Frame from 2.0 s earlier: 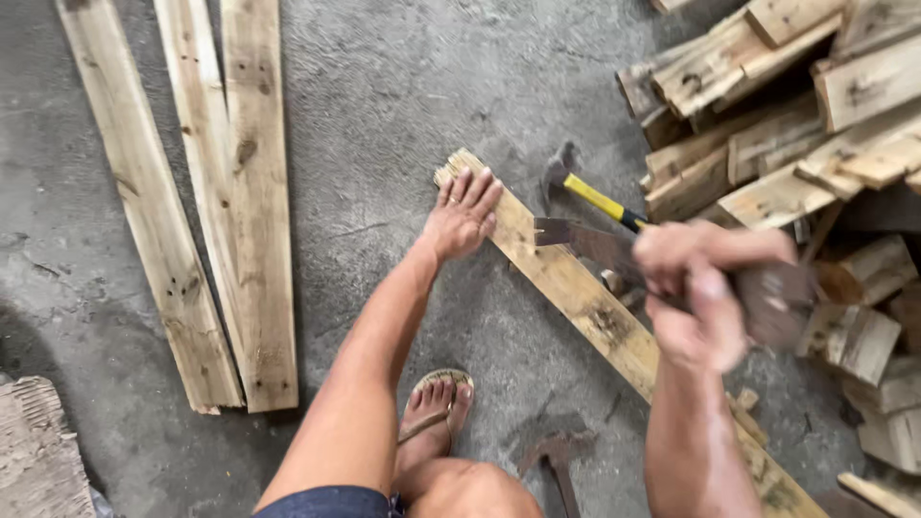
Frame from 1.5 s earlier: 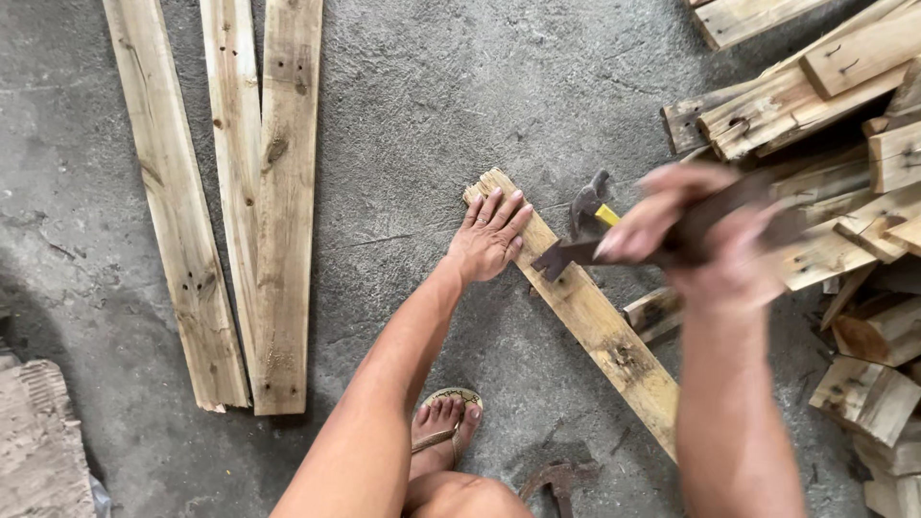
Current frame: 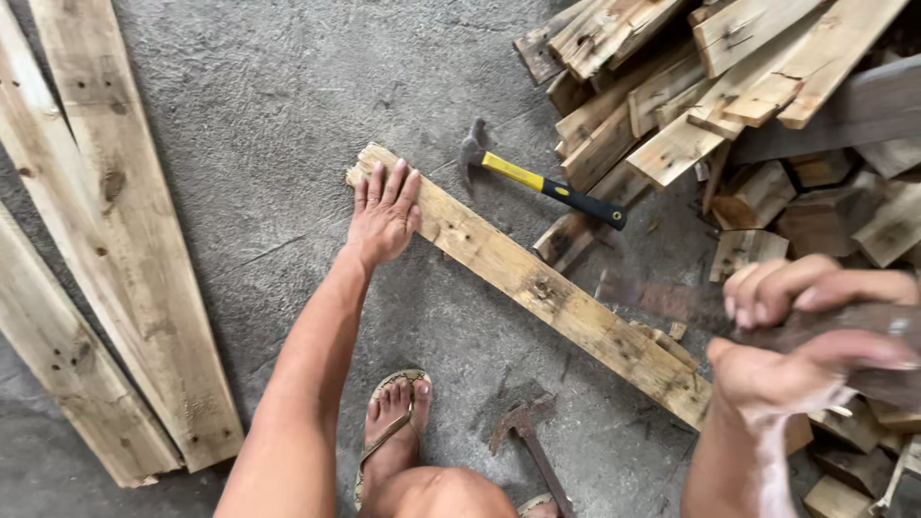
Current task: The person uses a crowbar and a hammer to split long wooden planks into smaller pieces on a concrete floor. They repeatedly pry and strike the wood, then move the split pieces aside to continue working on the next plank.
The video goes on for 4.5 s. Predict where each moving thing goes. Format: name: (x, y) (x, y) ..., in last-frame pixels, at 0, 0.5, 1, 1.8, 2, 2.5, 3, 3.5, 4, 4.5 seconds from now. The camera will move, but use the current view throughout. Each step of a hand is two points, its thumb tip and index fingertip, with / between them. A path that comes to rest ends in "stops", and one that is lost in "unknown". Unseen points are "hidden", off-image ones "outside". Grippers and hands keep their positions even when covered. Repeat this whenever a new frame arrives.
rusty flat crowbar: (755, 319) (735, 336) (714, 338) (720, 377) (688, 337) (690, 314) (717, 357) (668, 375) (869, 460) outside
pale wooden plank with dark nail stains: (554, 296) (552, 299) (547, 299) (547, 301) (547, 298) (549, 292) (548, 300) (539, 300) (529, 295) (527, 297)
left hand: (428, 200)/(424, 156) (424, 200)/(418, 155) (418, 200)/(412, 158) (415, 202)/(410, 157) (419, 202)/(413, 158) (420, 201)/(416, 157) (415, 202)/(409, 159) (406, 204)/(401, 160) (411, 203)/(404, 159) (529, 336)/(577, 287)
right hand: (862, 344)/(801, 299) (866, 357)/(782, 313) (870, 394)/(785, 342) (806, 399)/(764, 370) (817, 352)/(759, 328) (800, 339)/(755, 308) (830, 394)/(777, 355) (829, 434)/(790, 433) outside/(914, 446) outside

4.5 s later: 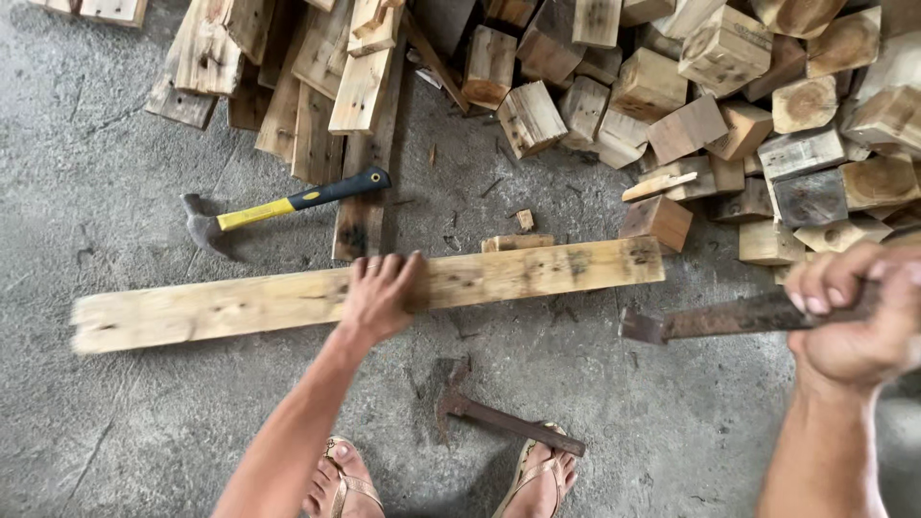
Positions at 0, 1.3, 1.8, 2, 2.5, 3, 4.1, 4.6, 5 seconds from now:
rusty flat crowbar: (755, 314) (504, 287) (573, 238) (604, 237) (657, 232) (632, 209) (704, 238) (562, 335) (521, 353)
pale wooden plank with dark nail stains: (381, 292) (341, 305) (329, 309) stops
left hand: (412, 320)/(414, 250) (329, 326)/(325, 269) (330, 334)/(319, 269) (334, 334)/(317, 269) (328, 334)/(313, 269) stops
right hand: (901, 267)/(857, 281) (465, 297)/(464, 272) (560, 204)/(563, 191) (702, 162)/(662, 170) (729, 193)/(698, 184) (627, 164)/(621, 168) (785, 210)/(749, 193) (523, 400)/(522, 374) (460, 430)/(465, 414)

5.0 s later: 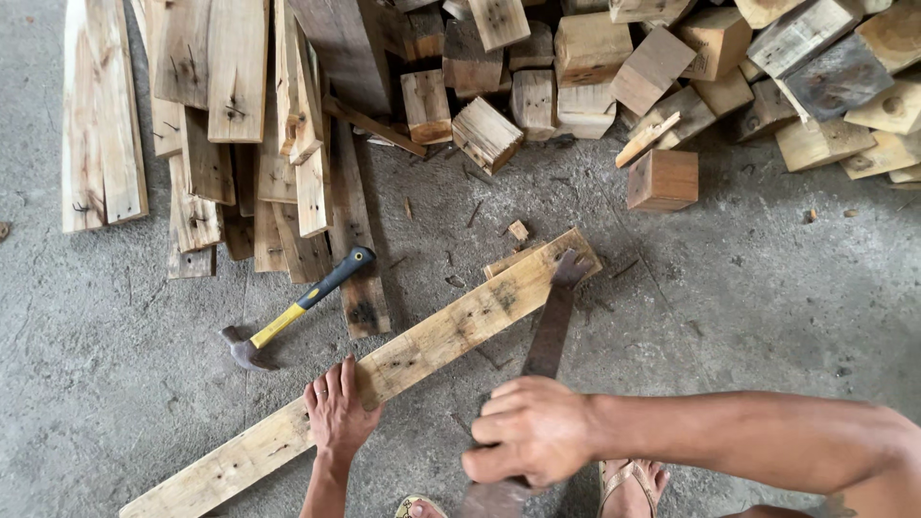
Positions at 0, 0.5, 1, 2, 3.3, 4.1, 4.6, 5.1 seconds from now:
rusty flat crowbar: (538, 374) (470, 350) (613, 195) (519, 296) hidden hidden hidden hidden
pale wooden plank with dark nail stains: (381, 371) (367, 376) (366, 377) (379, 370) outside outside stops
left hand: (383, 397)/(347, 350) (377, 396)/(355, 348) (389, 397)/(353, 349) (385, 398)/(350, 349) (255, 499)/(212, 456) (270, 320)/(241, 307) (276, 71)/(274, 75) (160, 352)/(152, 343)
right hand: (501, 470)/(496, 456) (420, 402)/(382, 388) (687, 93)/(686, 102) (470, 334)/(459, 322) (456, 385)/(458, 393) (425, 444)/(432, 444) unknown

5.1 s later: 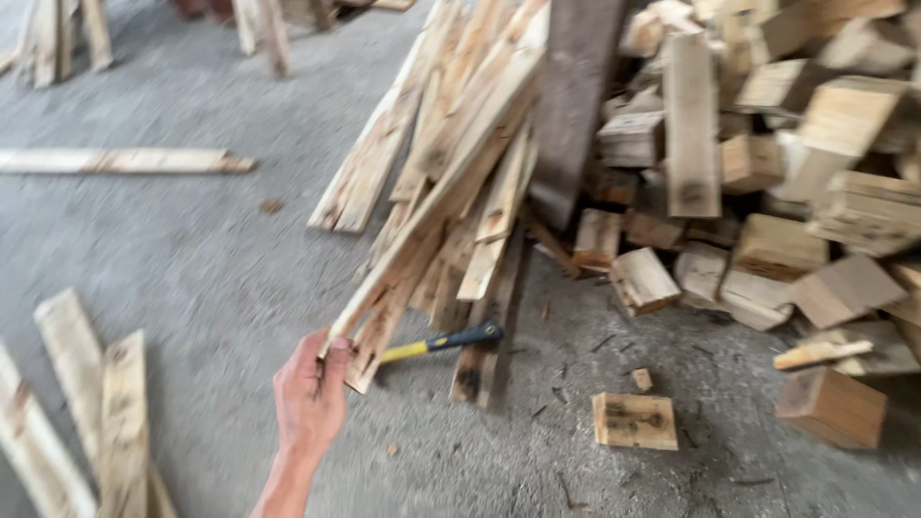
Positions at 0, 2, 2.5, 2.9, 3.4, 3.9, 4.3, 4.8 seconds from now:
long wooden plank with a split end: (439, 194) (463, 249) (477, 206) (439, 169) (422, 348) (401, 457) (414, 440) (592, 446)
left hand: (342, 340)/(336, 331) (441, 326)/(436, 301) (406, 357)/(408, 308) (392, 366)/(386, 317) outside outside outside (527, 482)/(522, 412)

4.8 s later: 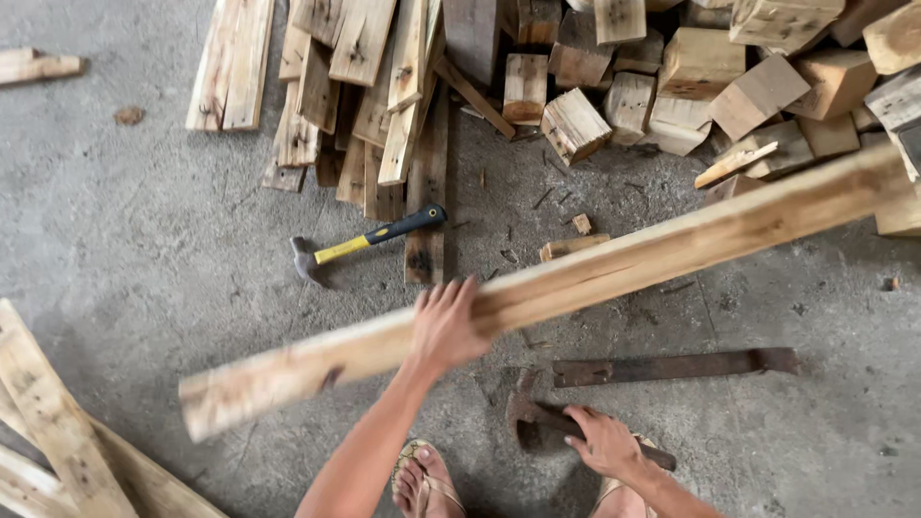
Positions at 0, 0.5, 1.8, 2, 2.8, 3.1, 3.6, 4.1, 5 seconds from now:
long wooden plank with a split end: (540, 292) (552, 290) (562, 261) (562, 262) (562, 262) (558, 261) stops
rusty all-metal claw hammer: (583, 429) (617, 408) (591, 302) (592, 297) (593, 274) (587, 286) (605, 282) (599, 307) (580, 256)
left hand: (487, 337)/(471, 278) (475, 329)/(471, 263) (509, 313)/(499, 244) stops
right hand: (562, 437)/(562, 404) (608, 421)/(621, 422) (606, 307)/(618, 295) (605, 312)/(620, 294) (609, 296)/(626, 276) (606, 290)/(615, 266) (612, 290)/(618, 277) (609, 305)/(617, 285) (597, 267)/(607, 236)

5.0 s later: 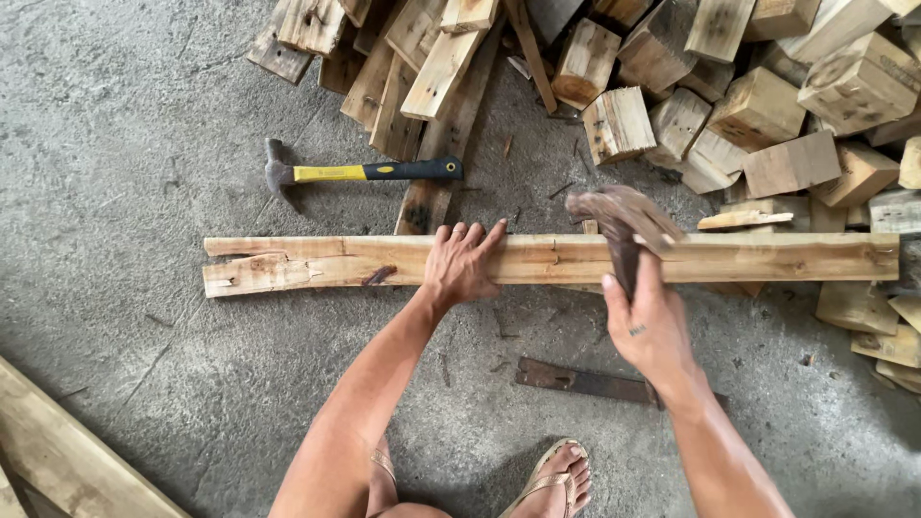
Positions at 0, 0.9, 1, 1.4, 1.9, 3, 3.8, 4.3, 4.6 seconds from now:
rusty flat crowbar: (622, 387) (622, 387) (622, 387) (622, 387) (622, 387) (656, 395) (740, 352) (758, 351) (674, 319)
long wooden plank with a split end: (551, 260) (540, 260) (539, 261) (539, 259) (534, 260) (552, 287) (540, 295) (526, 295) (548, 291)
rusty all-metal claw hammer: (633, 281) (601, 281) (611, 290) (619, 292) (630, 420) (552, 463) stops
left hand: (491, 295)/(503, 217) (497, 293)/(508, 219) (500, 292)/(508, 215) (502, 294)/(506, 215) (479, 281)/(506, 247) (547, 286)/(550, 278) (552, 298)/(581, 288) (516, 260)/(496, 228) (437, 331)/(447, 267)
right hand: (607, 282)/(625, 255) (599, 286)/(613, 256) (596, 291)/(611, 256) (597, 294)/(619, 264) (594, 394)/(604, 374) (624, 372)/(622, 370) (742, 360)/(746, 318) (783, 359)/(767, 327) (653, 315)/(662, 304)

